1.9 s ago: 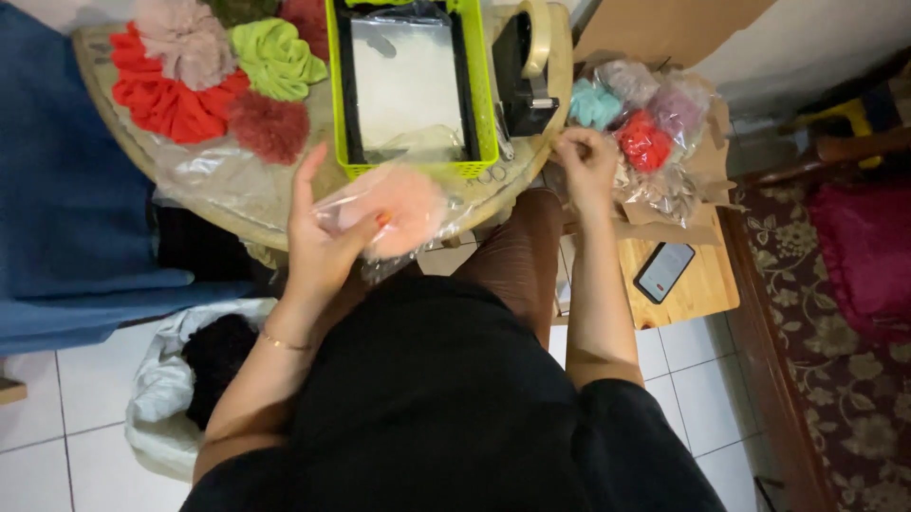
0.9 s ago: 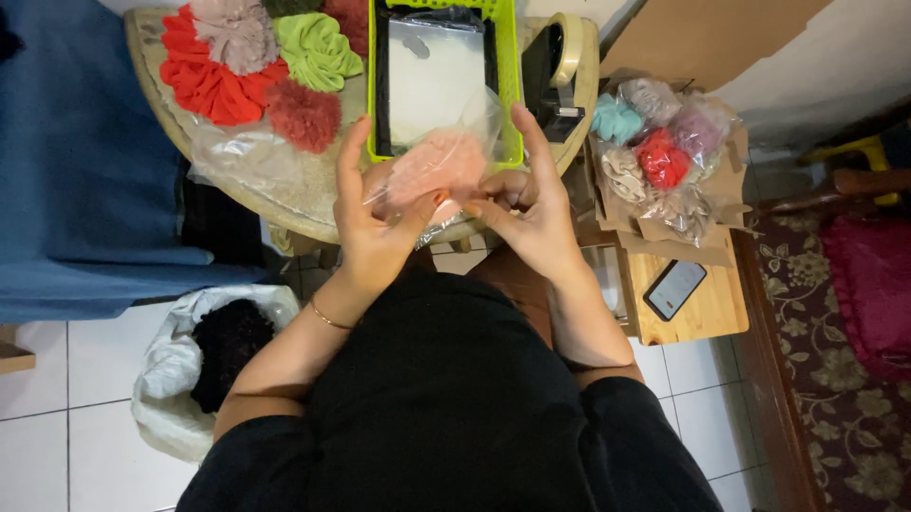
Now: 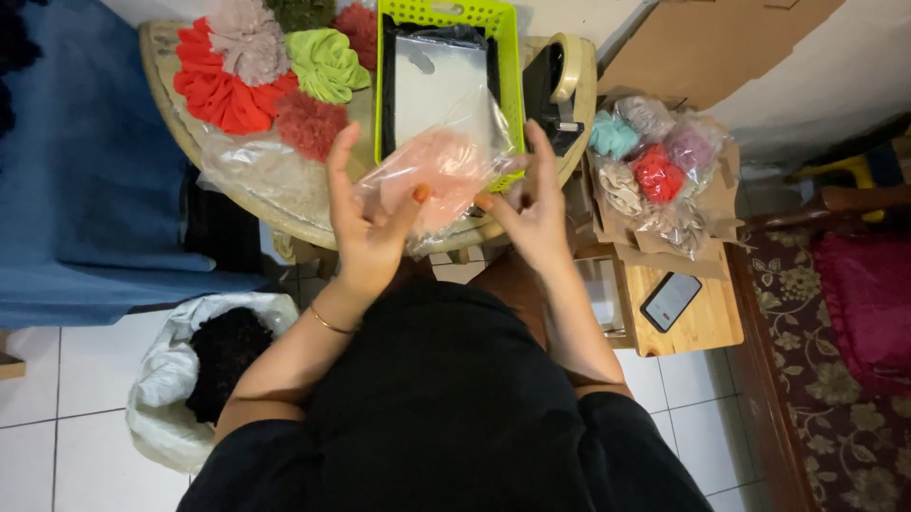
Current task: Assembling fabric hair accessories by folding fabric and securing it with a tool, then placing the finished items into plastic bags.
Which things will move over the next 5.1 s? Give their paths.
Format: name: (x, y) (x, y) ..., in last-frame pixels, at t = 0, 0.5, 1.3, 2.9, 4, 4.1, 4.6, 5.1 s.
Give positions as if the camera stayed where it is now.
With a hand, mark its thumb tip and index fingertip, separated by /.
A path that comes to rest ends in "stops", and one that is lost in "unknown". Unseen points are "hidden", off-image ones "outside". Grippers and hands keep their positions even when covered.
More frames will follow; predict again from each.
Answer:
pink scrunchie in clear plastic bag: (434, 178) (450, 201) (301, 174) outside outside stops
left hand: (421, 197)/(354, 131) (431, 204)/(373, 119) (230, 169)/(252, 155) unknown
right hand: (479, 193)/(536, 123) (502, 171)/(506, 111) (355, 182)/(341, 162) outside (289, 339)/(269, 340) (307, 324)/(299, 318) (247, 307)/(195, 291) (278, 269)/(239, 263)

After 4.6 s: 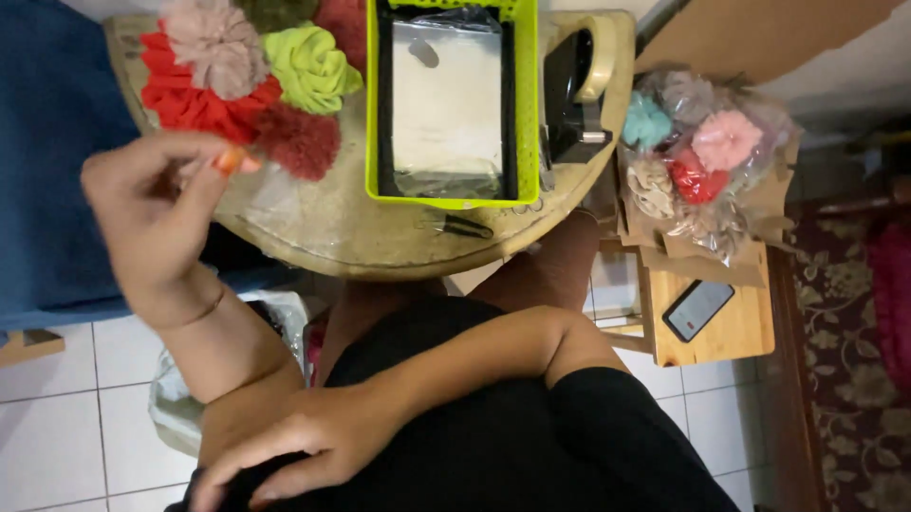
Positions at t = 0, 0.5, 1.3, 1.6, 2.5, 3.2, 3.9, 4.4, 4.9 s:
lime green fabric scrunchie: (312, 68) (312, 68) (371, 87) (373, 84) (428, 246) (516, 367) (535, 373) (507, 390) (535, 447)
black thread snips: (461, 228) (461, 228) (471, 241) (481, 247) (540, 320) (566, 456) (587, 453) (564, 480) outside
left hand: (233, 159)/(232, 146) (217, 123)/(213, 123) (390, 129)/(377, 72) (385, 116)/(370, 56) (395, 200)/(396, 171) (508, 348)/(537, 304) (514, 385)/(492, 267) (484, 325)/(465, 259) (515, 341)/(509, 297)
right hand: (267, 501)/(207, 502) (306, 460)/(261, 450) (491, 259)/(486, 232) (491, 261)/(483, 242) (555, 293)/(519, 271) (563, 382)/(532, 328) (534, 350)/(533, 339) (537, 388)/(521, 330) (532, 425)/(506, 363)

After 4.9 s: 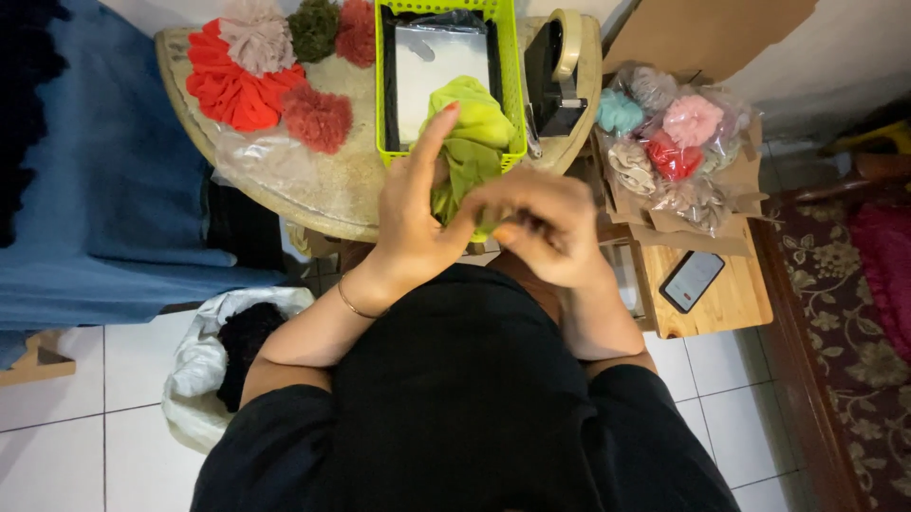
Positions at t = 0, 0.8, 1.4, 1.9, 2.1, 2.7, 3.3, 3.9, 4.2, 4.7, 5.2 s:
lime green fabric scrunchie: (468, 152) (455, 149) (457, 151) (462, 161) (472, 178) (469, 167) (470, 160) (456, 160) (458, 153) (450, 143) (458, 150)
black thread snips: (524, 220) (522, 185) (508, 186) (520, 187) (535, 172) (506, 205) (487, 244) (503, 212) (502, 167) (492, 196) (490, 204)
left hand: (479, 183)/(452, 91) (464, 183)/(436, 94) (462, 198)/(473, 126) (486, 209)/(472, 120) (478, 211)/(466, 124) (457, 198)/(476, 130) (432, 178)/(423, 131) (457, 171)/(431, 152) (468, 185)/(445, 139) (459, 180)/(441, 123) (462, 194)/(435, 110)
right hand: (494, 230)/(469, 190) (527, 191)/(499, 146) (492, 184)/(479, 167) (486, 171)/(490, 175) (501, 165)/(506, 174) (493, 199)/(486, 180) (497, 198)/(477, 177) (493, 220)/(464, 195) (513, 163)/(486, 157) (478, 197)/(474, 176) (472, 213)/(475, 182)

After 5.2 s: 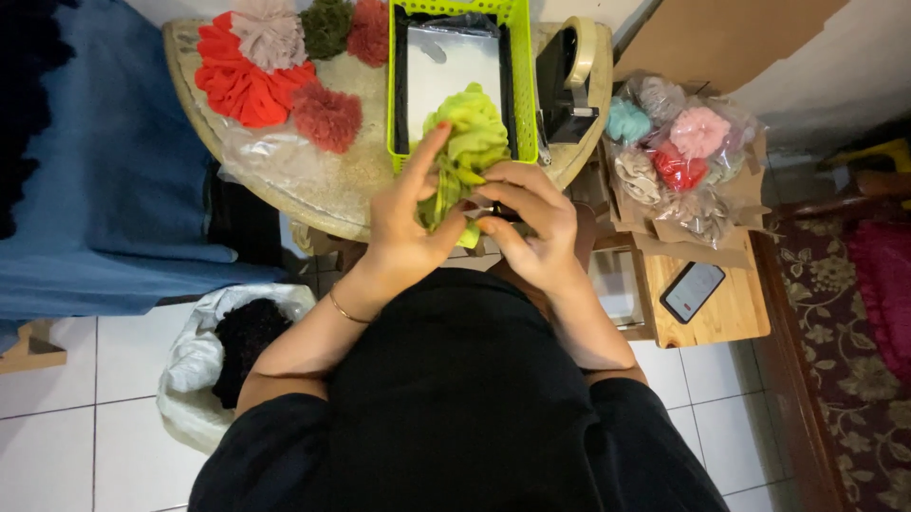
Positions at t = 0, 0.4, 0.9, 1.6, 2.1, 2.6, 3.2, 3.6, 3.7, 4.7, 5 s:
lime green fabric scrunchie: (464, 156) (466, 183) (461, 171) (473, 175) (467, 176) (476, 195) (473, 194) (474, 190) (475, 185) (473, 192) (474, 181)
black thread snips: (495, 212) (491, 234) (511, 224) (530, 220) (504, 241) (535, 199) (502, 223) (507, 234) (505, 241) (510, 224) (529, 227)
left hand: (467, 201)/(442, 117) (446, 170)/(463, 121) (444, 200)/(458, 120) (454, 225)/(445, 128) (458, 216)/(433, 125) (467, 213)/(477, 135) (459, 213)/(473, 156) (457, 220)/(469, 133) (454, 218)/(459, 125) (466, 218)/(463, 132) (465, 219)/(457, 130)
right hand: (477, 221)/(480, 190) (470, 242)/(470, 217) (489, 232)/(484, 204) (525, 228)/(510, 200) (498, 251)/(487, 226) (523, 199)/(504, 189) (497, 224)/(491, 213) (496, 242)/(492, 212) (488, 253)/(486, 225) (495, 233)/(497, 207) (527, 236)/(509, 207)

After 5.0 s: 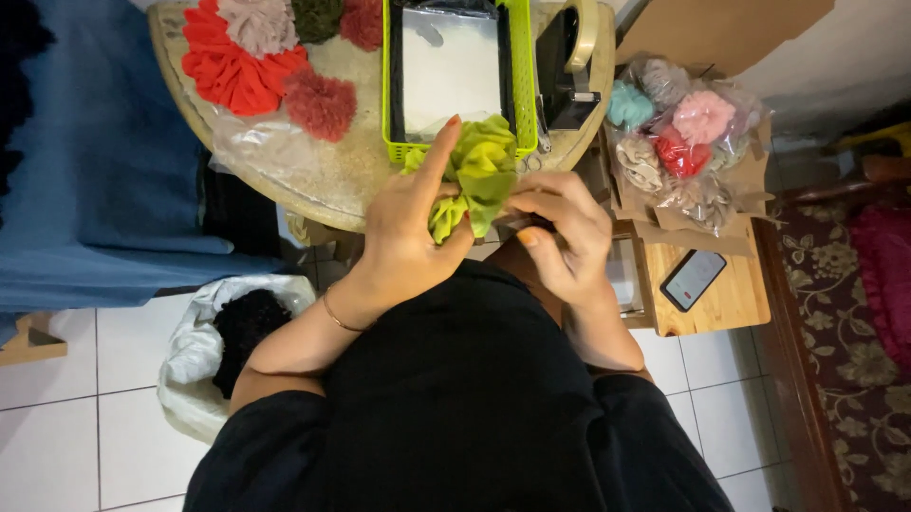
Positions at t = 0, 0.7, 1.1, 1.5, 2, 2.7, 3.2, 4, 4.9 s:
lime green fabric scrunchie: (471, 172) (487, 185) (487, 184) (491, 188) (496, 189) (497, 188) (503, 218) (502, 199) (476, 168)
black thread snips: (528, 220) (513, 248) (541, 207) (545, 205) (543, 206) (557, 218) (575, 203) (566, 165) (539, 239)
left hand: (462, 212)/(454, 119) (488, 192)/(480, 141) (486, 200)/(497, 187) (489, 204)/(502, 191) (502, 203)/(511, 198) (504, 205)/(505, 196) (511, 230)/(519, 190) (493, 231)/(480, 229) (483, 195)/(468, 162)
right hand: (526, 230)/(508, 200) (497, 255)/(494, 227) (534, 216)/(541, 186) (538, 205)/(548, 183) (536, 205)/(547, 182) (549, 217)/(552, 202) (538, 190)/(559, 173) (518, 156)/(544, 134) (526, 257)/(505, 210)

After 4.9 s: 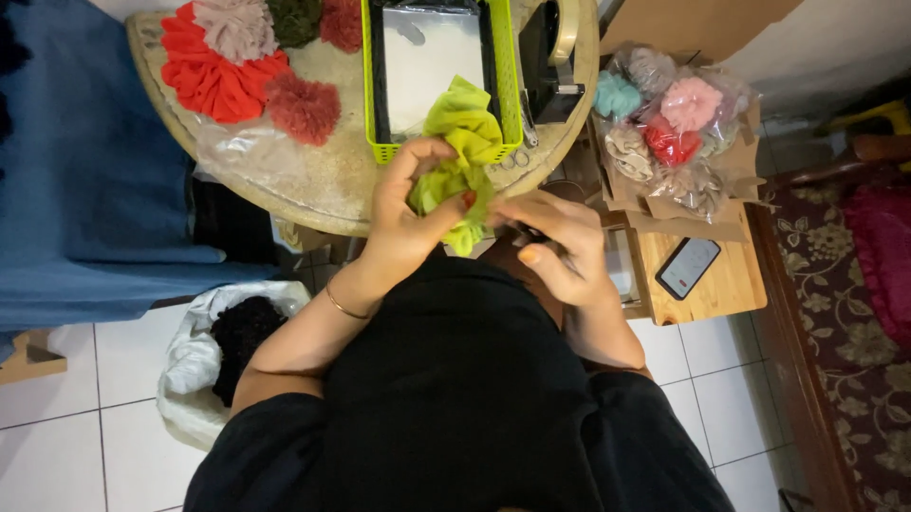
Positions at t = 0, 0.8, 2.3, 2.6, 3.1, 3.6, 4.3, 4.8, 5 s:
lime green fabric scrunchie: (460, 164) (471, 169) (483, 173) (483, 170) (483, 188) (486, 187) (486, 198) (473, 184) (470, 182)
black thread snips: (525, 233) (500, 213) (536, 212) (535, 207) (534, 192) (569, 188) (541, 202) (523, 220) (524, 226)
left hand: (469, 191)/(452, 158) (478, 214)/(487, 148) (476, 197)/(466, 165) (476, 207)/(477, 187) (480, 203)/(469, 185) (471, 201)/(459, 178) (479, 220)/(469, 183) (454, 183)/(462, 201) (464, 202)/(443, 186)
right hand: (512, 252)/(490, 205) (483, 222)/(487, 191) (500, 196)/(504, 201) (496, 195)/(504, 200) (498, 188)/(509, 196) (535, 183)/(535, 191) (492, 198)/(514, 171) (533, 222)/(508, 186) (528, 221)/(506, 201)

